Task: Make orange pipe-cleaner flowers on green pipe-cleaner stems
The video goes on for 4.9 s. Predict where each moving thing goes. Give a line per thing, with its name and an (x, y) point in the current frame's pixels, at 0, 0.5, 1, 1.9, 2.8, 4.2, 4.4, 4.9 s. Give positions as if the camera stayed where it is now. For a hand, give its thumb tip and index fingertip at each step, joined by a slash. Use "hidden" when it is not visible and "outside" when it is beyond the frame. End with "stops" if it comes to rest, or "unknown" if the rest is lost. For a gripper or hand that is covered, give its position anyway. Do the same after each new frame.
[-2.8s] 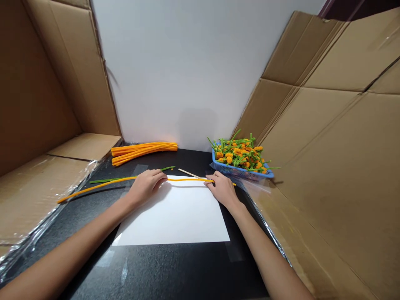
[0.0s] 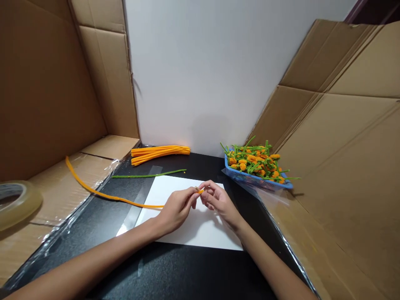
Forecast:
orange pipe cleaner: (128, 202) (129, 197) (125, 191) (120, 213) (120, 202) (202, 241) (210, 258) (256, 243)
thin wooden stick: (204, 193) (202, 197) (231, 199) (239, 202) (211, 182) (225, 221) (225, 218) (219, 212)
left hand: (199, 194)/(197, 205) (199, 197)/(198, 207) (200, 211)/(194, 219) (197, 200)/(198, 201) (192, 185)/(194, 189) (201, 208)/(198, 210) (202, 212)/(203, 215) (198, 214)/(202, 208)
right hand: (201, 191)/(199, 190) (202, 190)/(204, 201) (195, 216)/(207, 223) (201, 196)/(206, 203) (195, 193)/(196, 193) (210, 203)/(210, 207) (218, 206)/(215, 210) (200, 195)/(202, 198)

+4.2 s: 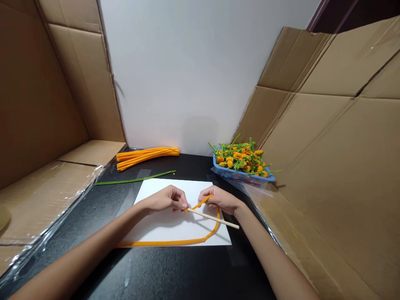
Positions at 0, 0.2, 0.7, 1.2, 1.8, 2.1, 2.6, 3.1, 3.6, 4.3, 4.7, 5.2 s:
orange pipe cleaner: (191, 242) (198, 257) (241, 237) (252, 262) (250, 267) (185, 189) (186, 190) (190, 188) (257, 247) (262, 246) (254, 246) (270, 256)
thin wooden stick: (212, 218) (213, 216) (207, 211) (218, 183) (207, 175) (196, 169) (201, 170) (197, 168) (220, 221) (206, 191) (214, 199) (204, 218)
left hand: (189, 208)/(186, 211) (190, 212)/(192, 215) (187, 215)/(191, 208) (187, 198)/(187, 201) (192, 197)/(193, 192) (188, 191)/(188, 192) (189, 194)/(187, 196) (186, 186)/(188, 183) (193, 227)/(196, 217) (192, 204)/(192, 209) (192, 219)/(201, 227) (195, 224)/(195, 230)
right hand: (198, 202)/(199, 207) (205, 204)/(203, 208) (188, 195)/(190, 198) (185, 184)/(184, 192) (188, 181)/(186, 188) (186, 180)/(184, 185) (185, 183)/(184, 188) (194, 193)/(193, 198) (196, 214)/(199, 217) (199, 205)/(197, 206) (201, 213)/(201, 212) (197, 215)/(202, 220)

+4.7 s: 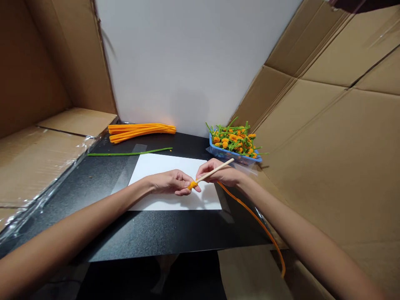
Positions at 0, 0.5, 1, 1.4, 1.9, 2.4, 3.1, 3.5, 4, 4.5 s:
orange pipe cleaner: (245, 206) (255, 213) (248, 208) (253, 210) (241, 208) (248, 210) (238, 205) (231, 201) (236, 196) (235, 190)
thin wooden stick: (213, 171) (200, 188) (203, 158) (218, 182) (206, 162) (221, 198) (203, 158) (200, 158) (209, 196) (214, 174)
left hand: (192, 187)/(199, 194) (192, 192)/(191, 197) (195, 175)/(195, 177) (198, 195)/(200, 195) (188, 176)/(190, 182) (194, 198)/(197, 205) (188, 167)/(185, 173) (183, 167)/(180, 174) (194, 184)/(186, 191) (195, 171)/(186, 184)
right hand: (200, 182)/(199, 182) (194, 185)/(199, 189) (198, 175)/(195, 175) (204, 188)/(212, 189) (192, 178)/(196, 185) (205, 188)/(211, 191) (200, 171)/(205, 179) (197, 172)/(203, 179) (198, 175)/(208, 181) (202, 171)/(210, 178)

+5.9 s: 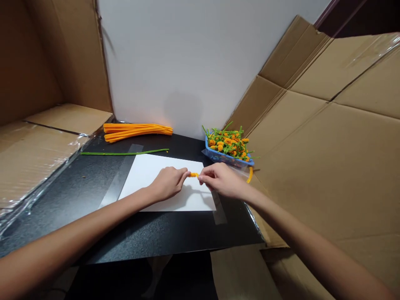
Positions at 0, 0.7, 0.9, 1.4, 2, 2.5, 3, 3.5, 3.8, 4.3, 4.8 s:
orange pipe cleaner: (194, 175) (197, 175) (201, 179) (198, 170) (199, 168) (200, 170) (198, 175) (206, 181) (207, 189) (207, 192) (210, 191)
thin wooden stick: (200, 175) (204, 173) (209, 178) (204, 168) (205, 167) (207, 170) (204, 177) (215, 178) (218, 187) (213, 191) (222, 191)
left hand: (189, 174)/(184, 183) (187, 173)/(183, 181) (191, 172)/(184, 184) (187, 169)/(182, 179) (187, 166)/(179, 176) (189, 168)/(180, 178) (188, 169)/(179, 179) (198, 183)/(187, 195) (200, 189)/(188, 200) (199, 191)/(188, 199) (204, 190)/(189, 201)
right hand: (195, 182)/(202, 189) (196, 182)/(197, 191) (199, 183)/(198, 193) (201, 180)/(202, 191) (199, 181)/(204, 192) (202, 186)/(207, 197) (205, 195)/(206, 204) (207, 187)/(213, 197) (212, 191)/(217, 199) (213, 180)/(216, 184) (217, 195)/(216, 200)

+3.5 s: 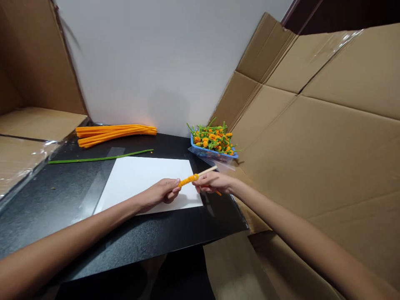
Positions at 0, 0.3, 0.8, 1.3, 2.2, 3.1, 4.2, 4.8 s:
orange pipe cleaner: (191, 179) (192, 187) (192, 190) (195, 188) (188, 170) (193, 186) (192, 174) (200, 201)
thin wooden stick: (199, 175) (202, 184) (199, 188) (206, 187) (194, 168) (198, 185) (197, 172) (207, 197)
left hand: (182, 182)/(173, 194) (184, 188)/(173, 200) (184, 190)/(174, 199) (188, 188)/(174, 200) (176, 173)/(167, 183) (180, 185)/(168, 195) (181, 174)/(172, 188) (188, 205)/(171, 215)
right hand: (192, 185)/(199, 194) (197, 188)/(203, 195) (197, 177)/(200, 181) (202, 191)/(202, 197) (200, 179)/(200, 188) (198, 173)/(212, 181) (206, 168)/(201, 176) (225, 198)/(219, 191)

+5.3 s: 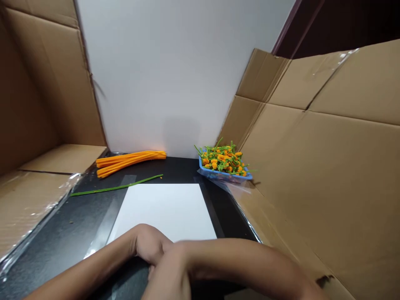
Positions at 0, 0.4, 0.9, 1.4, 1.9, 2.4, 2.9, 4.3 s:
orange pipe cleaner: (184, 251) (164, 258) (168, 173) (180, 192) (182, 190) (183, 191) (181, 190) (179, 202)
thin wooden stick: (193, 202) (181, 186) (171, 172) (182, 191) (184, 190) (184, 191) (183, 190) (184, 203)

